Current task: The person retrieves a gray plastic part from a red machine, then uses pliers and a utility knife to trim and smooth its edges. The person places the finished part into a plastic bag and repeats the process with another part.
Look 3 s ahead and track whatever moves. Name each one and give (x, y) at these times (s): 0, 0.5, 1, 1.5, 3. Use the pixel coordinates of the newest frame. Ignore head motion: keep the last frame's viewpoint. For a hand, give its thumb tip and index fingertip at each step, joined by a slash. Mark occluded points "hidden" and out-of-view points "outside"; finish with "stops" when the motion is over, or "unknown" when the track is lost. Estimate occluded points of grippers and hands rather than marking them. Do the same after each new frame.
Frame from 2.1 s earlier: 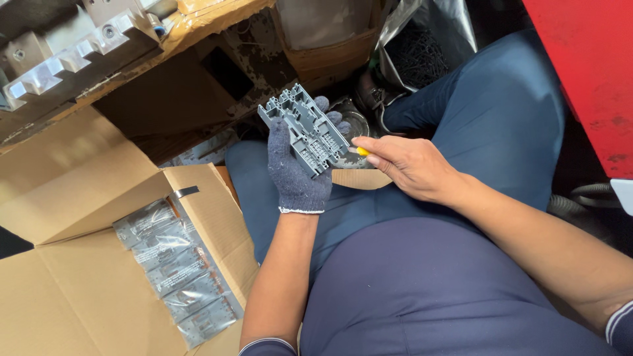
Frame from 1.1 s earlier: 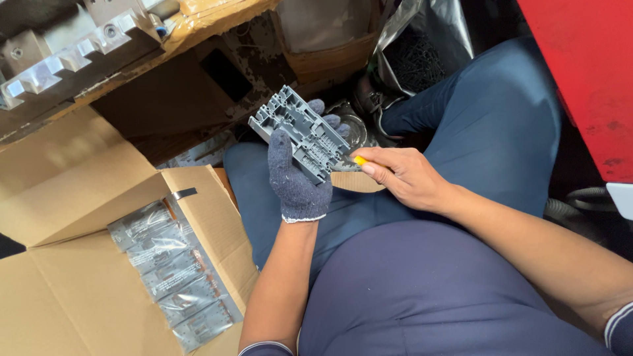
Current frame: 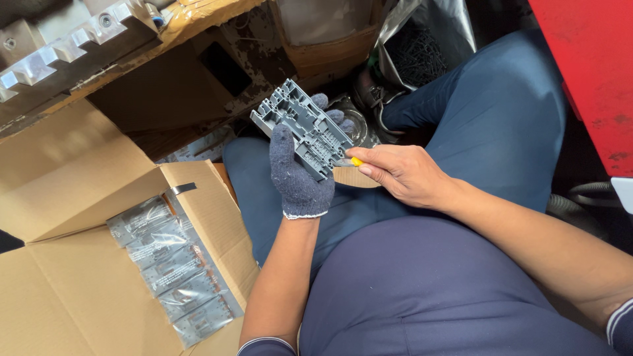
gray plastic molded part: (303, 130) (305, 130) (305, 131) (340, 129) hidden
yellow utility knife: (357, 161) (357, 159) (387, 147) (375, 162) (351, 110)
left hand: (281, 130)/(310, 106) (285, 131)/(309, 109) (280, 142)/(312, 96) (308, 115)/(335, 96) outside
right hand: (361, 168)/(348, 150) (361, 167)/(350, 151) (377, 160)/(368, 136) (369, 161)/(362, 143) (358, 124)/(341, 99)

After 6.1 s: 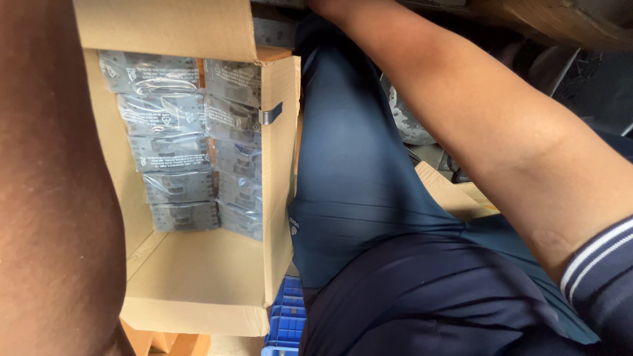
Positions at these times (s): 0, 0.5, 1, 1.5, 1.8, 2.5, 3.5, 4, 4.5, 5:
cardboard sheet with orange inner layer: hidden outside (463, 91) (440, 150) (453, 144) (466, 151) (499, 170) (538, 160) (560, 155) (501, 172)

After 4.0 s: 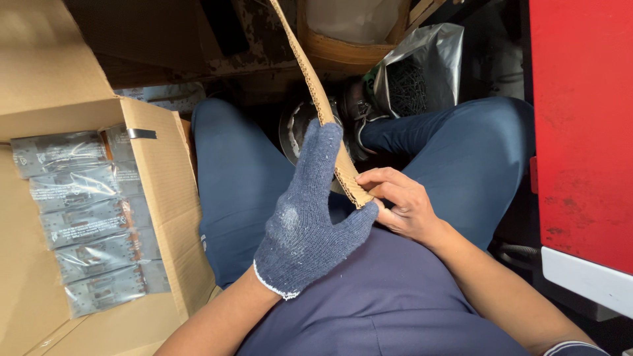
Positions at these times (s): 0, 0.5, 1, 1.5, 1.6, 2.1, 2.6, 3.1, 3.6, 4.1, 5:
cardboard sheet with orange inner layer: (321, 104) (325, 93) (280, 105) (303, 92) (303, 91) (300, 96) (296, 94) (304, 89) (305, 91) (326, 84) (325, 104)
left hand: (369, 212)/(330, 136) (370, 206)/(342, 138) (367, 194)/(364, 139) (376, 204)/(377, 145) (377, 207)/(377, 147) (372, 213)/(370, 160) (360, 213)/(356, 166) (364, 217)/(363, 161) (361, 218)/(361, 159) (383, 205)/(398, 167) (352, 211)/(355, 198)
right hand: (362, 206)/(371, 197) (376, 199)/(372, 198) (371, 198)/(366, 183) (380, 192)/(376, 186) (380, 195)/(377, 190) (373, 205)/(374, 202) (365, 206)/(372, 201) (363, 196)/(366, 187) (359, 185)/(359, 175) (397, 168)/(398, 135) (387, 189)/(371, 178)

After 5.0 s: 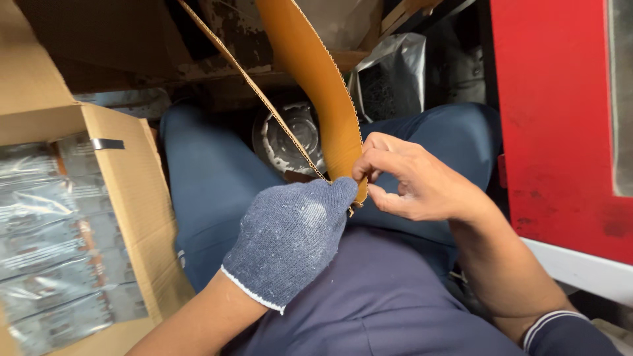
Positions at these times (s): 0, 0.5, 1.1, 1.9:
cardboard sheet with orange inner layer: (312, 109) (294, 132) (302, 145) (338, 176)
left hand: (344, 214)/(346, 200) (311, 241)/(322, 221) (302, 248)/(305, 223) (188, 245)/(186, 211)
right hand: (374, 190)/(359, 180) (366, 191)/(360, 178) (422, 174)/(415, 159) (515, 141)/(512, 125)

